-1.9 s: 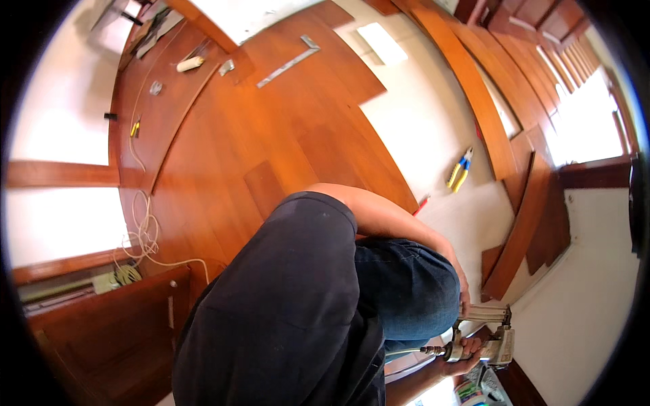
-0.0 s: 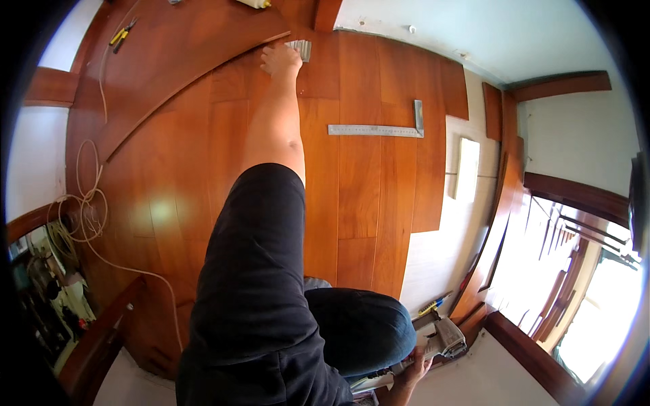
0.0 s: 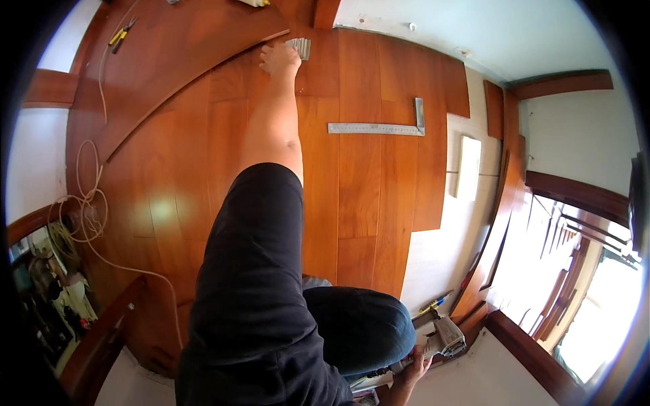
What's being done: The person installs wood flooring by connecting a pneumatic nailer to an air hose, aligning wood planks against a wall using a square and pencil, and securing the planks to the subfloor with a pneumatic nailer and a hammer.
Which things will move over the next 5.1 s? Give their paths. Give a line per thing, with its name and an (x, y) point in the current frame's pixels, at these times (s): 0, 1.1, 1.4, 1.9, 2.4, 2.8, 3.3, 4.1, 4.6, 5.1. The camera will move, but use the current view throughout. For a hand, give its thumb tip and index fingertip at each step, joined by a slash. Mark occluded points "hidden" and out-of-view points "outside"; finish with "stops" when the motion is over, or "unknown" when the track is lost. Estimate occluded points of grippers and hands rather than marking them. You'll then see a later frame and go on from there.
silver pneumatic nailer: (439, 336) (430, 385) outside outside outside outside outside stops
gray nail strips: (297, 48) (401, 183) (471, 398) outside outside outside outside outside outside outside
left hand: (295, 46)/(277, 49) (380, 150)/(389, 146) (478, 359)/(482, 355) outside outside outside/(415, 404) outside outside outside outside
right hand: (419, 347)/(420, 349) (410, 389)/(412, 386) outside outside outside outside outside outside stops

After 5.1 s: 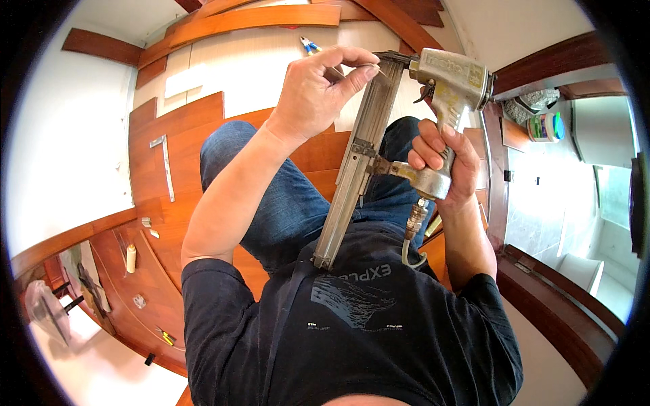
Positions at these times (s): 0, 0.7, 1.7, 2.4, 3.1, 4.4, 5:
silver pneumatic nailer: (434, 108) (428, 110) (430, 109) (434, 108) (433, 108) (451, 94) (433, 101)
gray nail strips: (370, 73) (365, 102) (340, 64) (369, 104) (365, 96) (382, 94) (367, 96)
left hand: (374, 77)/(371, 65) (372, 100)/(349, 106) (347, 65)/(355, 65) (372, 102)/(363, 99) (365, 100)/(362, 88) (384, 118)/(369, 99) (373, 100)/(369, 90)
right hand: (453, 124)/(441, 137) (444, 124)/(429, 120) (448, 124)/(430, 119) (454, 125)/(436, 116) (451, 123)/(439, 126) (465, 108)/(459, 128) (450, 116)/(439, 124)

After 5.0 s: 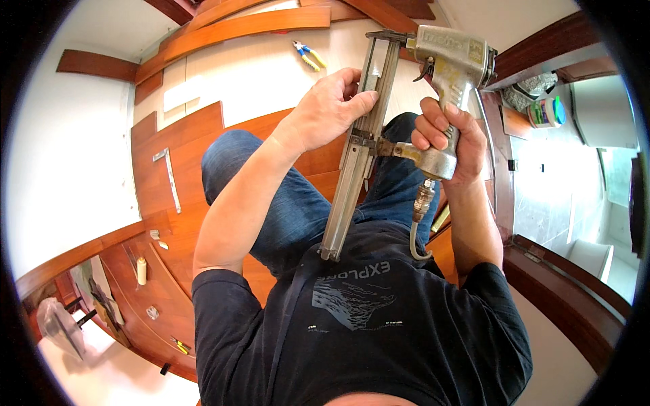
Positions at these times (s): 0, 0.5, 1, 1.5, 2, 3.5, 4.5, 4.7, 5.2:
silver pneumatic nailer: (437, 87) (441, 88) (437, 90) (432, 86) (423, 78) (456, 85) (519, 162) (490, 116) (477, 103)
beige air hose: (413, 248) (417, 250) (419, 251) (424, 250) (421, 245) (406, 233) (506, 262) (516, 209) (509, 157)
left hand: (376, 92)/(371, 84) (380, 103)/(371, 100) (370, 63)/(377, 76) (383, 67)/(380, 65) (368, 64)/(367, 63) (354, 177)/(333, 115) (332, 64)/(334, 60) (336, 53)/(334, 53) (334, 54)/(328, 52)
right hand: (455, 101)/(444, 111) (457, 104)/(435, 90) (458, 104)/(439, 98) (451, 100)/(425, 85) (441, 90)/(410, 71) (473, 93)/(460, 81) (517, 173)/(520, 176) (488, 124)/(493, 128) (477, 107)/(480, 107)

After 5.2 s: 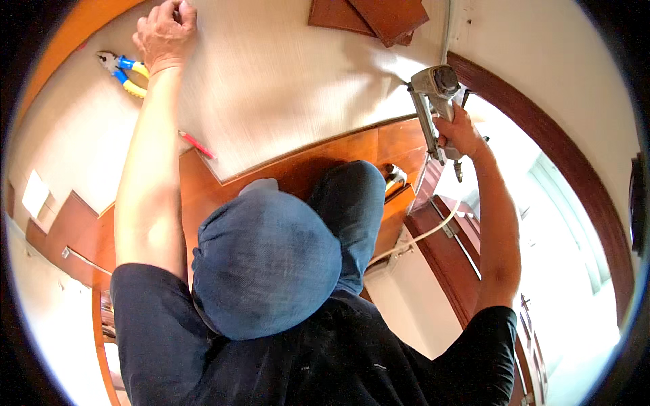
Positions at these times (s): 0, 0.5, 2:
silver pneumatic nailer: (435, 106) (430, 96) (415, 124)
beige air hose: (443, 223) (463, 211) hidden
left hand: (183, 9)/(173, 6) (176, 19)/(164, 16) (174, 13)/(165, 16)
right hand: (434, 117)/(437, 109) (432, 115)/(430, 102) (422, 147)/(415, 134)

